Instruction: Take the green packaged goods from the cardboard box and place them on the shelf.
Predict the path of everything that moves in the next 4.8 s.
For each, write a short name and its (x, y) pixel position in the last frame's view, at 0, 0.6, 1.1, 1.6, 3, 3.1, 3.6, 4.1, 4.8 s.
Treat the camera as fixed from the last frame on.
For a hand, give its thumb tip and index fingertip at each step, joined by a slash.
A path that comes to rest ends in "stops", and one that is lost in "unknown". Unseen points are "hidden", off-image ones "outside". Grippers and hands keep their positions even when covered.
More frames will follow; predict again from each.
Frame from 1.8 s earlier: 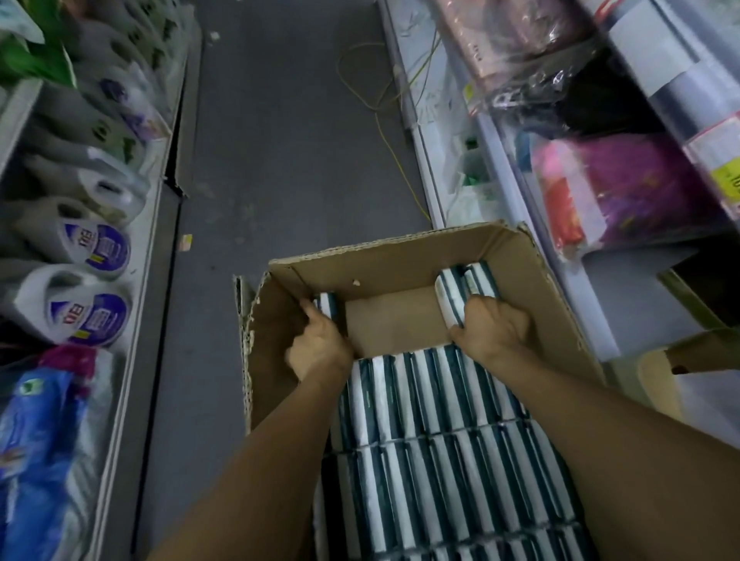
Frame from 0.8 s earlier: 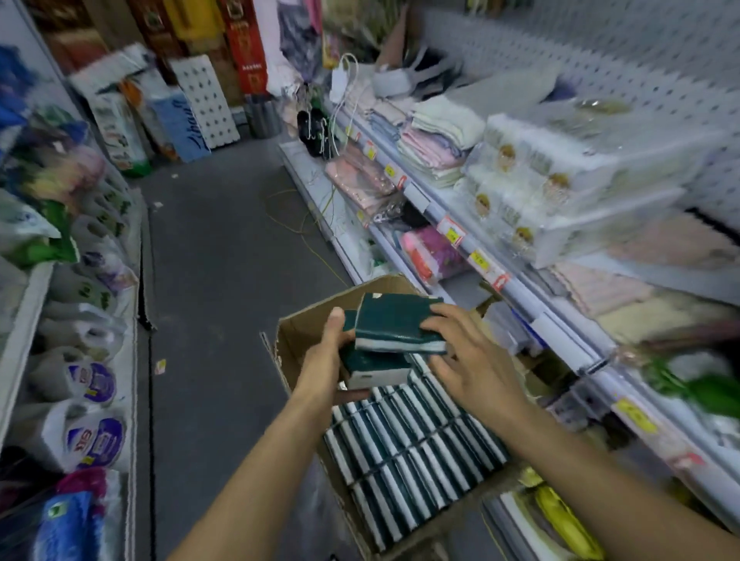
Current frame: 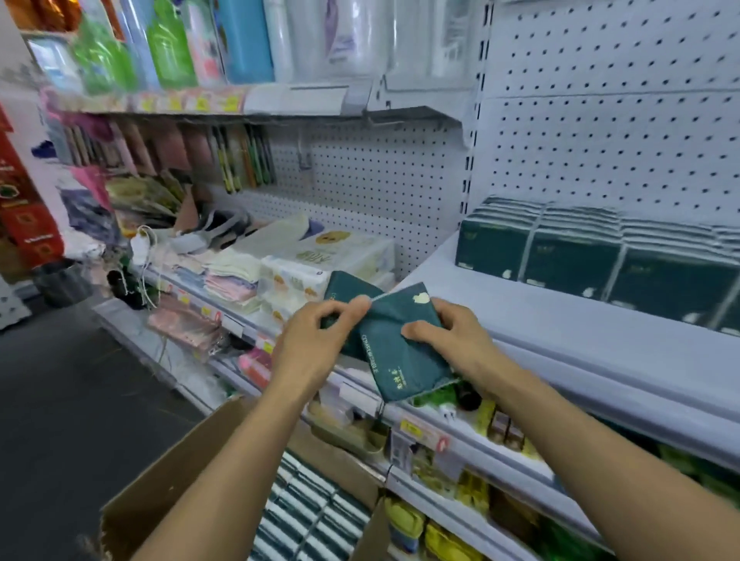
green tissue pack: (347, 298) (417, 226) (423, 232) (417, 232) (580, 290) (575, 285) (571, 277) (551, 270) (551, 270)
green tissue pack: (405, 341) (471, 248) (482, 262) (486, 255) (482, 254) (481, 255) (492, 255) stops
left hand: (367, 295)/(365, 321) (440, 247)/(431, 239) (425, 250)/(424, 225) (408, 240)/(403, 197) (485, 258)/(442, 203) (494, 262)/(444, 205) (504, 255)/(468, 213) (506, 251)/(479, 201) (326, 406)/(307, 374)
right hand: (402, 326)/(401, 316) (493, 250)/(493, 267) (498, 275)/(517, 278) (501, 269)/(520, 270) (590, 285)/(617, 277) (586, 280)/(615, 277) (585, 272)/(626, 267) (591, 263)/(626, 234) (351, 388)/(348, 351)

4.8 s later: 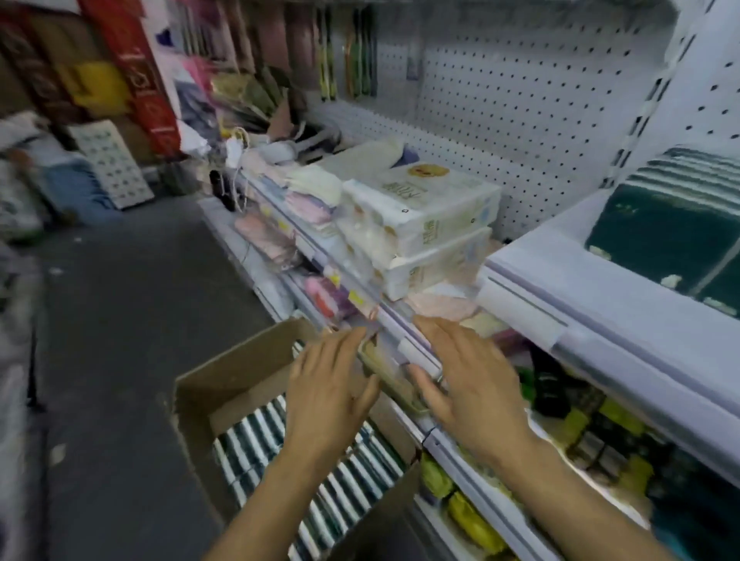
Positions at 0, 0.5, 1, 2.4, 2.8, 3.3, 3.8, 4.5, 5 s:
green tissue pack: (298, 348) (298, 348) (295, 354) (382, 378) (562, 390) outside outside outside outside
green tissue pack: hidden hidden (274, 399) (366, 420) (524, 466) outside outside outside outside
left hand: (379, 371)/(365, 328) (256, 375)/(241, 353) (287, 397)/(275, 395) (335, 382)/(346, 383) (490, 398)/(495, 383) (695, 345)/outside outside outside outside
right hand: (412, 363)/(419, 317) (307, 352)/(308, 343) (302, 362)/(307, 356) (408, 403)/(406, 413) (622, 466)/outside outside outside outside outside

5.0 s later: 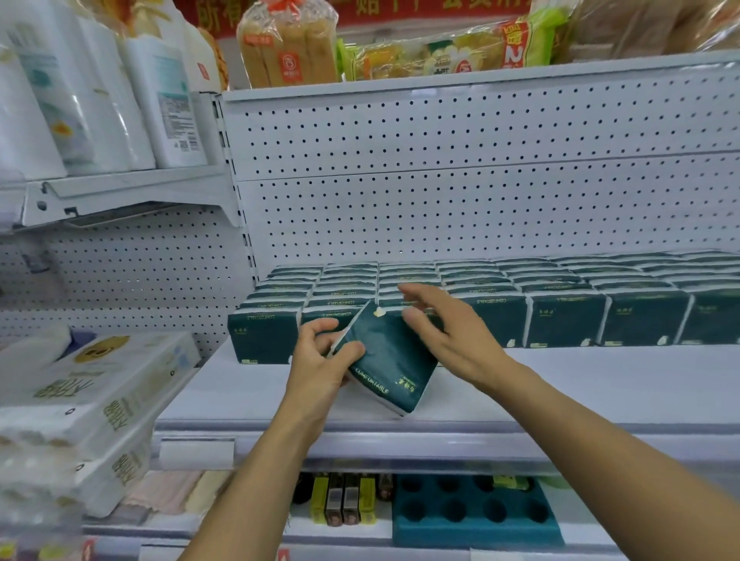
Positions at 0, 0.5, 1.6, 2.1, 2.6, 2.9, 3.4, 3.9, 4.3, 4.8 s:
green tissue pack: (387, 356) (497, 341) (495, 332) (504, 335) stops
left hand: (363, 343)/(340, 324) (462, 316)/(448, 284) (431, 343)/(420, 285) (414, 470)/(375, 401) outside outside outside outside outside outside
right hand: (405, 312)/(400, 287) (509, 342)/(516, 319) (521, 328)/(546, 325) (471, 441)/(476, 381) outside outside outside outside outside outside

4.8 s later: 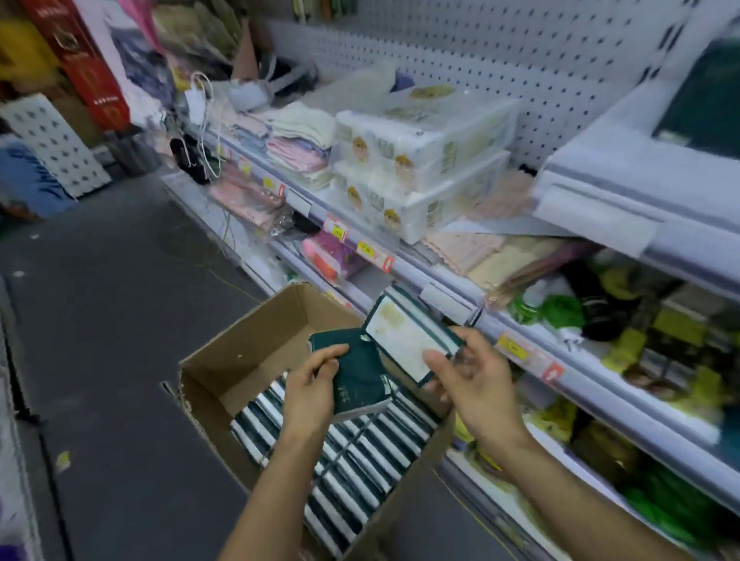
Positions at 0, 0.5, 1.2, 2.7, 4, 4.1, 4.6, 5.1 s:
green tissue pack: (410, 335) outside hidden outside stops
green tissue pack: (353, 371) (711, 483) outside hidden hidden hidden hidden hidden
left hand: (333, 356)/(351, 348) outside unknown
right hand: (427, 352)/(439, 329) outside unknown

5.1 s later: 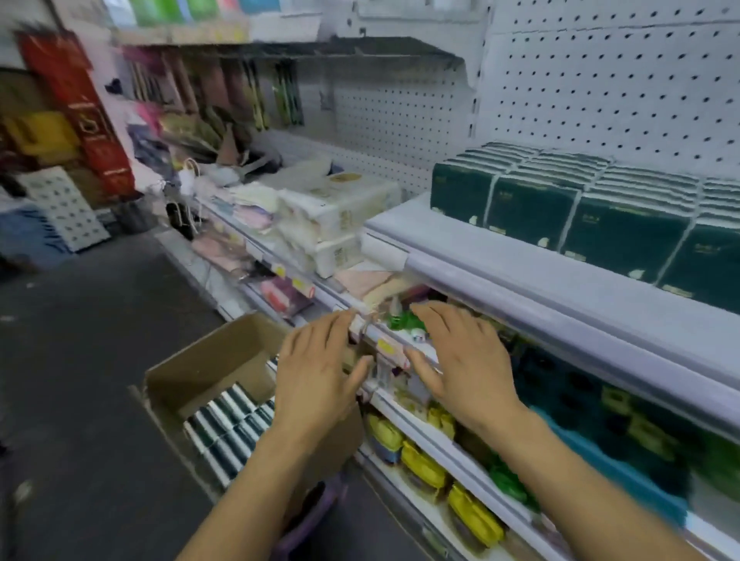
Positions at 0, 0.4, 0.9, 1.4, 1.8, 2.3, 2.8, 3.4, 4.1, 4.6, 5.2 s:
green tissue pack: hidden (276, 371) (276, 371) (269, 371) (266, 356) (291, 361) (481, 429) hidden hidden hidden hidden
green tissue pack: hidden hidden (233, 383) (242, 396) (244, 379) (272, 391) (416, 384) outside outside outside hidden
left hand: (369, 355)/(349, 314) (246, 352)/(232, 330) (234, 384)/(223, 379) (250, 392)/(221, 398) (244, 378)/(235, 387) (252, 376)/(266, 357) (432, 399)/(439, 379) outside outside outside outside
right hand: (412, 345)/(421, 314) (290, 337)/(302, 323) (274, 369)/(280, 368) (274, 379)/(284, 374) (274, 365)/(283, 364) (316, 386)/(311, 366) (512, 403)/(525, 351) outside outside outside unknown

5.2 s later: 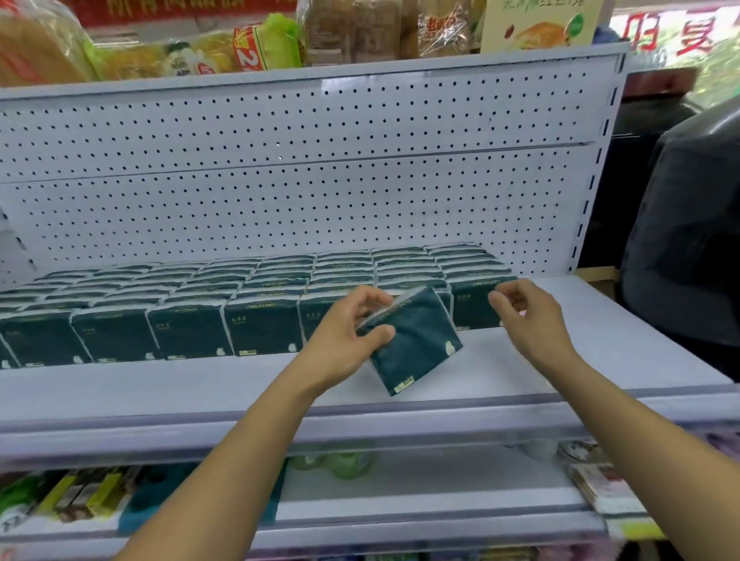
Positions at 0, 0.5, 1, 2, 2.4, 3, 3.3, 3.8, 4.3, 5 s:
green tissue pack: (412, 340) (510, 323) (514, 310) (495, 308) (495, 308) hidden hidden hidden hidden hidden
left hand: (392, 327)/(393, 306) (498, 310)/(494, 282) (508, 311)/(489, 253) (432, 307)/(415, 263) (349, 368)/(321, 320) outside outside outside outside outside
right hand: (493, 291)/(496, 292) (561, 299)/(562, 283) (511, 311)/(512, 278) (490, 302)/(502, 266) (411, 353)/(415, 310) outside outside outside outside outside

